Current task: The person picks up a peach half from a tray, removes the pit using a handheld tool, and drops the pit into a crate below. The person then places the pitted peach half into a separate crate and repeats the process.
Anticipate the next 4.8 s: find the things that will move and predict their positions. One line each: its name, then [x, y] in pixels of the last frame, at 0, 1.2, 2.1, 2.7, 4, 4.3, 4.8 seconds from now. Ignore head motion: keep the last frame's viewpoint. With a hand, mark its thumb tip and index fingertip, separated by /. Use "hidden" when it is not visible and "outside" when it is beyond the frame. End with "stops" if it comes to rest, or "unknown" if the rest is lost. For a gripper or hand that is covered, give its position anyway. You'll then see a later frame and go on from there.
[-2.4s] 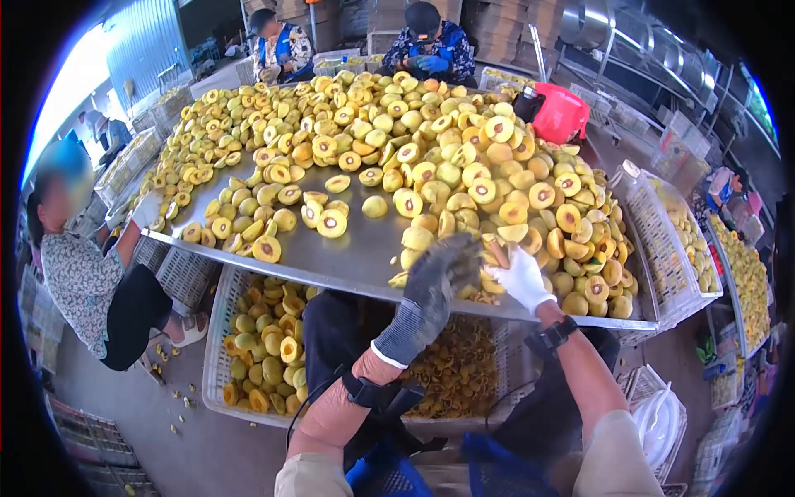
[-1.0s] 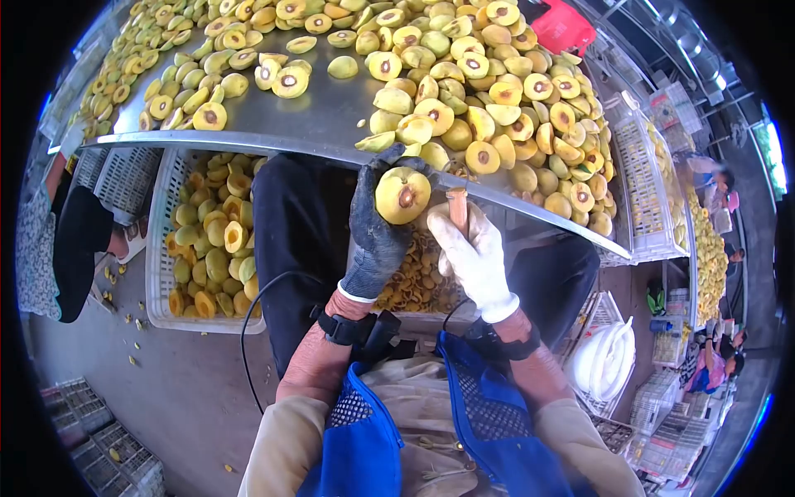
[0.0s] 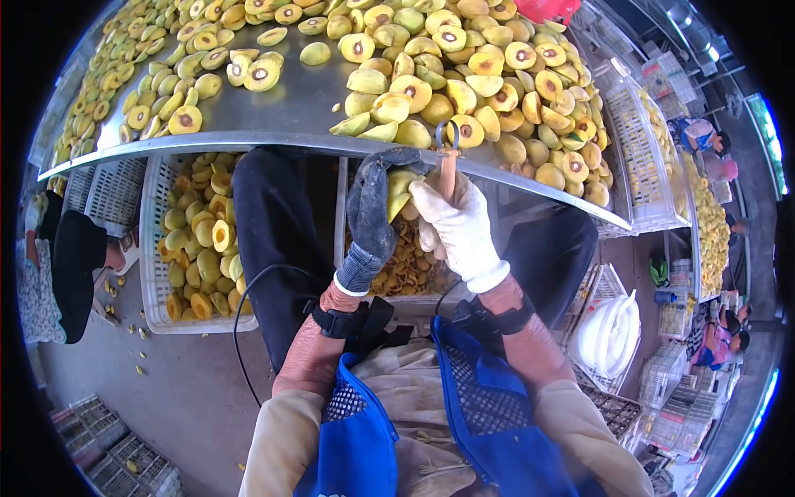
wooden-handled pitting tool: [447, 168] [416, 209] [424, 224] [422, 240] [407, 255] [439, 264] [408, 268]
yellow peach half: [400, 194] [399, 191] [410, 203] [414, 213] [412, 209] [359, 189] [71, 379]
left hand: [414, 193]/[406, 160] [415, 191]/[385, 157] [418, 202]/[398, 166] [415, 193]/[394, 154] [424, 208]/[392, 157] [326, 157]/[338, 134] unknown
right hand: [416, 188]/[421, 192] [408, 226]/[424, 220] [424, 238]/[423, 259] [430, 248]/[426, 288] [423, 258]/[409, 300] [451, 249]/[441, 287] [417, 251]/[397, 285]

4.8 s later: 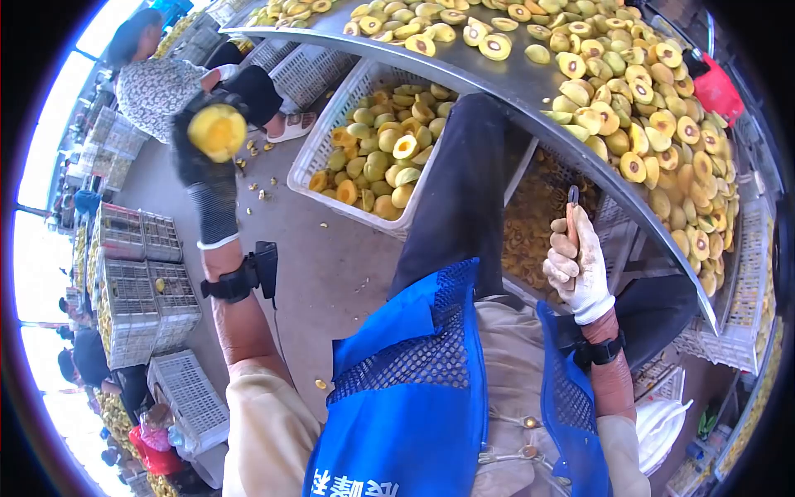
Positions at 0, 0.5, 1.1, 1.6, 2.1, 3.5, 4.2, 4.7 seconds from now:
wooden-handled pitting tool: [573, 217] [632, 197] [646, 153] [646, 137] [569, 164] [558, 177] [558, 206] [566, 216]
yellow peach half: [632, 166] [632, 166] [630, 162] [613, 139] [547, 148] [552, 159] [566, 189] [568, 197]
left hand: [178, 118]/[203, 94] [407, 72]/[412, 47] [564, 141]/[581, 142] [581, 151]/[580, 135] [553, 146]/[546, 123] [547, 134]/[552, 132] [569, 157]/[576, 155] [548, 140]/[577, 171]
right hand: [583, 210]/[560, 226] [624, 196]/[612, 211] [633, 162]/[650, 171] [621, 140]/[630, 151] [568, 174]/[575, 183] [573, 178]/[546, 208] [571, 209]/[552, 245] [565, 220]/[550, 247]

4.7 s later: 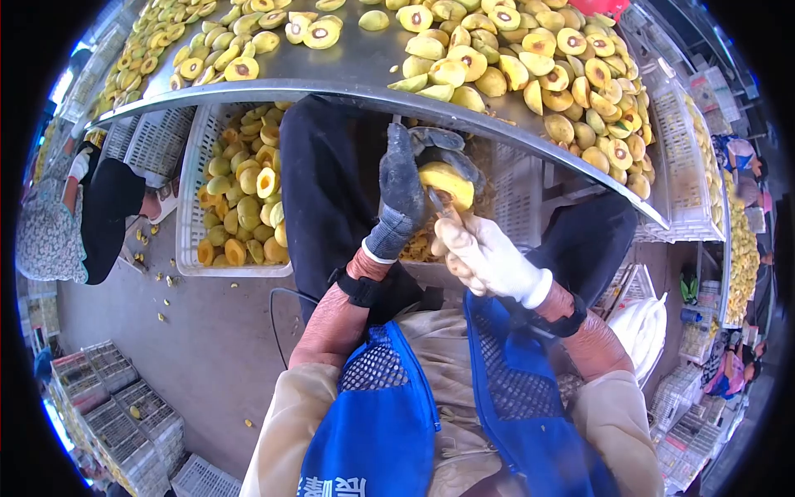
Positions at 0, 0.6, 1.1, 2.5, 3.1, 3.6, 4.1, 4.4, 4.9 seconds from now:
wooden-handled pitting tool: [448, 214] [454, 202] [473, 68] [494, 48] [390, 146] [378, 172] [404, 198] [451, 177] [387, 61]
yellow peach half: [446, 185] [409, 149] hidden hidden hidden hidden hidden hidden hidden
yellow peach half: hidden hidden hidden hidden [360, 136] [370, 148] [400, 154] [251, 136] hidden
left hand: [394, 133]/[447, 148] [350, 121]/[387, 108] [255, 114]/[252, 83] [383, 106]/[395, 94] [378, 133]/[347, 109] [319, 132]/[355, 121] [343, 129]/[382, 124] [218, 148]/[218, 130] [290, 119]/[294, 89]
right hand: [448, 223]/[444, 254] [467, 198]/[446, 238] [462, 88]/[480, 87] [480, 67]/[482, 68] [399, 168]/[412, 170] [379, 195]/[392, 184] [425, 187]/[410, 236] [462, 171]/[445, 202] [390, 78]/[393, 57]

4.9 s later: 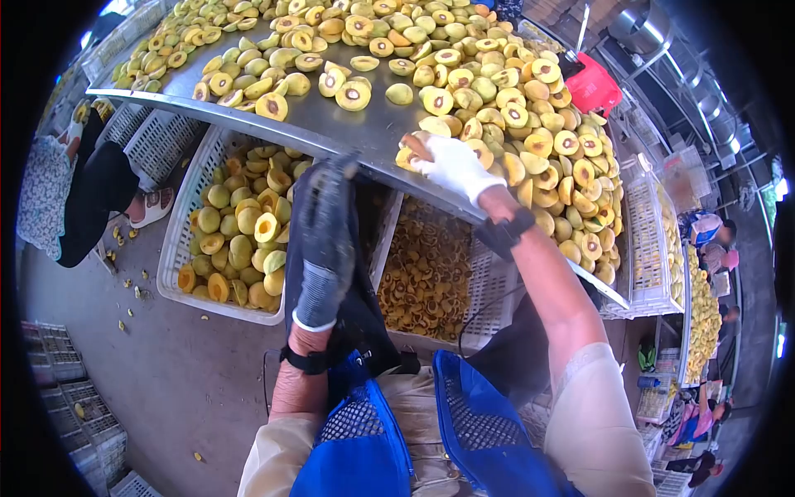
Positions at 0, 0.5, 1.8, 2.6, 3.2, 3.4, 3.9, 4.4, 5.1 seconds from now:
wooden-handled pitting tool: [416, 145] [434, 146] [405, 243] [416, 254] [414, 264] [416, 265] [429, 274] [426, 284] [430, 292]
yellow peach half: [409, 158] [428, 166] [391, 221] [407, 228] [408, 237] [409, 238] [420, 240] [421, 249] [419, 240]
peach pit: hidden hidden [392, 223] [407, 234] [407, 246] [407, 246] [420, 245] [420, 259] [348, 292]
left hand: [346, 191]/[355, 162] [352, 192]/[366, 171] [395, 213]/[370, 173] [378, 215]/[389, 184] [380, 218]/[398, 198] [380, 215]/[397, 197] [423, 225]/[418, 197] [388, 211]/[409, 208] [395, 208]/[426, 200]
right hand: [416, 163]/[421, 143] [429, 169]/[440, 152] [402, 264]/[417, 260] [406, 267]/[415, 261] [412, 278]/[405, 270] [413, 280]/[407, 285] [443, 267]/[425, 310] [439, 285]/[422, 323] [446, 292]/[436, 333]

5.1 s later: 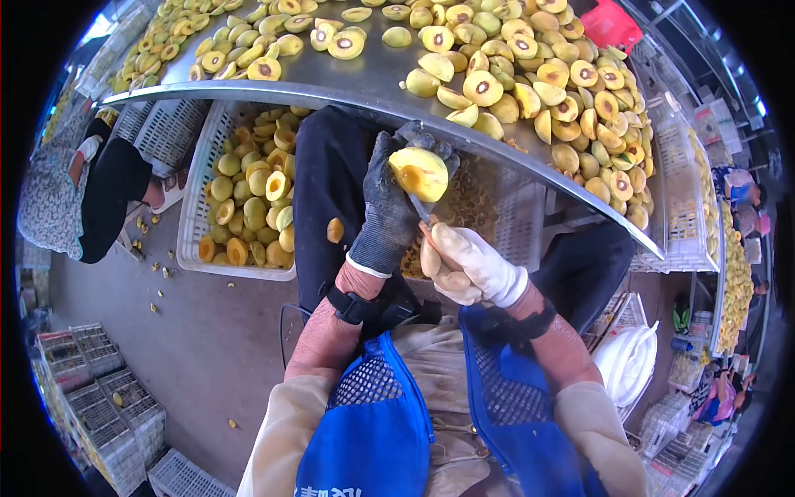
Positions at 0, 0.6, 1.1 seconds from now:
wooden-handled pitting tool: [426, 226] [413, 219] [409, 205]
yellow peach half: [419, 174] [263, 143] hidden
left hand: [384, 140]/[417, 129] [217, 140]/[233, 115] [179, 168]/[173, 139]
right hand: [443, 225]/[437, 273] [400, 246]/[403, 242] [418, 221]/[427, 209]

